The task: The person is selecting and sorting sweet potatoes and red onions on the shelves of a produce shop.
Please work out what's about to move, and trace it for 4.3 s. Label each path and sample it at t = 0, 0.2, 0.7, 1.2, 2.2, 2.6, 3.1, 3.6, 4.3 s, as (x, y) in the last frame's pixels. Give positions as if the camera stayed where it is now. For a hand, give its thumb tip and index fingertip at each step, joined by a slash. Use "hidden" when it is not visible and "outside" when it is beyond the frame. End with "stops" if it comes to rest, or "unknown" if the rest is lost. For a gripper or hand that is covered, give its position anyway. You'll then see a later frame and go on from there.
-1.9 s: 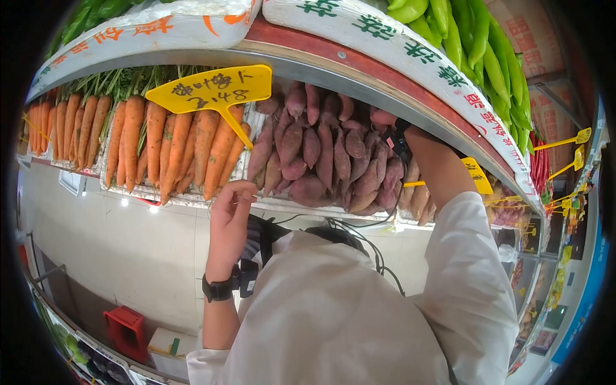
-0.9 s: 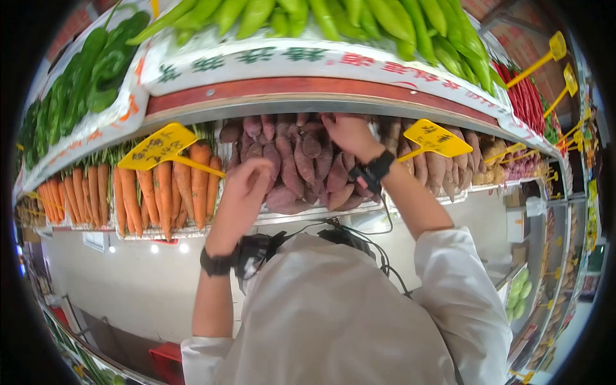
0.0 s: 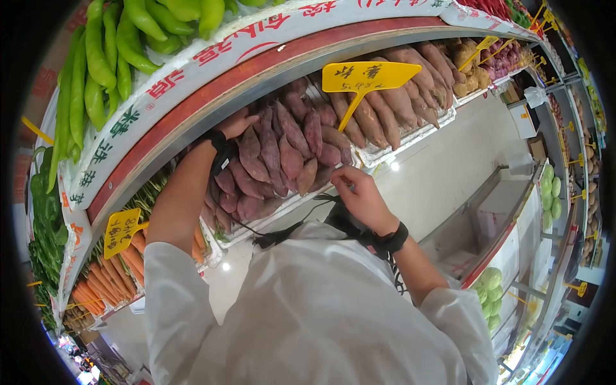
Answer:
left hand: (260, 115)/(246, 118) (260, 117)/(243, 115) (262, 112)/(245, 111) (242, 103)/(238, 111) (248, 99)/(245, 93) (284, 85)/(283, 75) (280, 91)/(280, 75) (299, 93)/(301, 76) (294, 100)/(298, 76)
right hand: (337, 180)/(332, 175) (334, 172)/(328, 167) (324, 160)/(319, 156) (330, 160)/(324, 156) (327, 157)/(322, 154) (348, 171)/(344, 167) (353, 174)/(348, 170) (356, 173)/(351, 170) (351, 169)/(346, 166)

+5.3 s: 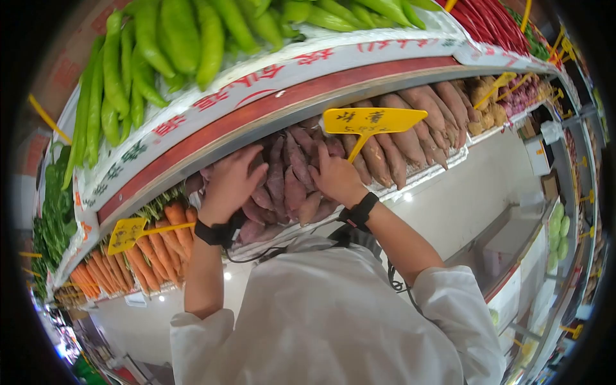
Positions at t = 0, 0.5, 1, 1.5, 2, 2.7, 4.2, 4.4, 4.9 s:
dark purple sweet potato: (257, 170) (257, 170) (257, 170) (275, 168) stops
left hand: (265, 168)/(261, 150) (269, 187)/(262, 165) (266, 193)/(267, 175) (275, 180)/(262, 155) (258, 143)/(243, 124) (263, 150)/(249, 138) stops
right hand: (310, 166)/(320, 142) (306, 161)/(305, 133) (311, 162)/(309, 134) (312, 173)/(308, 155) (320, 178)/(315, 163) (312, 192)/(307, 163) (311, 198)/(309, 161) unknown

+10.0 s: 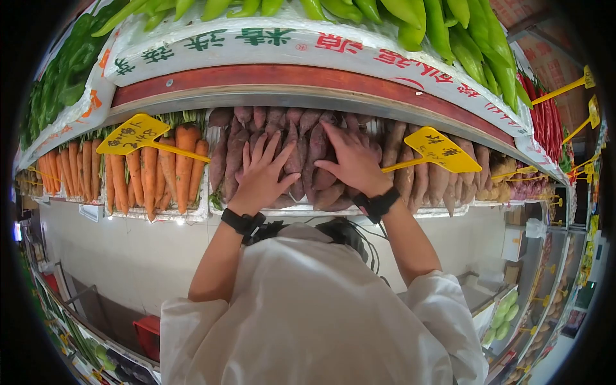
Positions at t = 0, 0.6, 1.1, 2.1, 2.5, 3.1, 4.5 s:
right hand: (318, 161)/(323, 125) (321, 188)/(332, 155) (339, 199)/(345, 185) (325, 206)/(326, 195) (279, 200)/(284, 190) (401, 231)/(401, 229) (482, 276)/(484, 270)

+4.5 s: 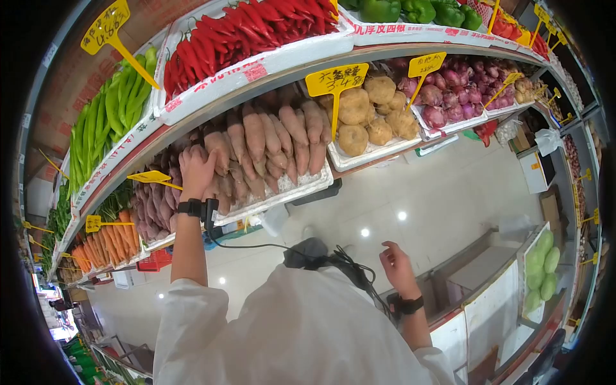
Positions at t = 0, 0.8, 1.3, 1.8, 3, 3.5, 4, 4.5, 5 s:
round red onion: hidden hidden hidden (463, 93) (449, 96) stops
left hand: (215, 151)/(200, 144) (223, 141)/(212, 123) (218, 139)/(208, 131) (425, 122)/(420, 129) (438, 107)/(430, 83) (448, 102)/(441, 82) (445, 106)/(438, 84) (412, 90)/(395, 76) (415, 85)/(405, 80)
right hand: (381, 253)/(383, 243) (373, 188)/(372, 180) (405, 159)/(402, 152) (485, 147)/(482, 143) (452, 108)/(441, 88) (453, 100)/(445, 82) (461, 103)/(451, 84) (472, 99)/(466, 86) (475, 104)/(471, 94)

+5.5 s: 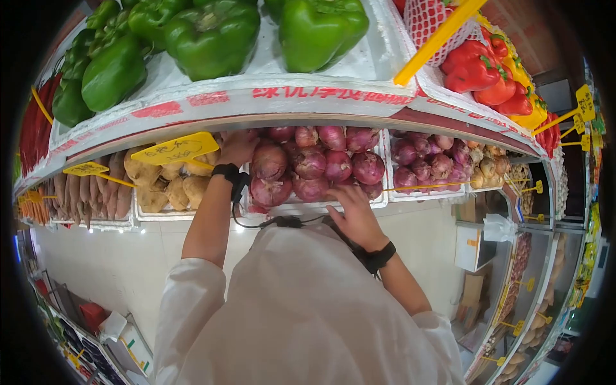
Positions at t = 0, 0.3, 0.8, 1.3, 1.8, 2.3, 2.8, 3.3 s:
large dark red onion: hidden hidden (461, 167) (461, 167) (461, 167) (461, 167) (461, 167) (443, 152)
left hand: (258, 136)/(252, 120) (265, 137)/(256, 126) (283, 186)/(279, 187) (419, 246)/(419, 244) (435, 188)/(431, 185) (422, 152)/(419, 132) (421, 145)/(414, 134) (420, 144)/(411, 129)
right hand: (330, 206)/(329, 188) (337, 216)/(336, 200) (390, 240)/(391, 230) (443, 287)/(445, 282) (461, 255)/(462, 251) (478, 211)/(477, 207) (484, 180)/(483, 175) (461, 161)/(470, 136)

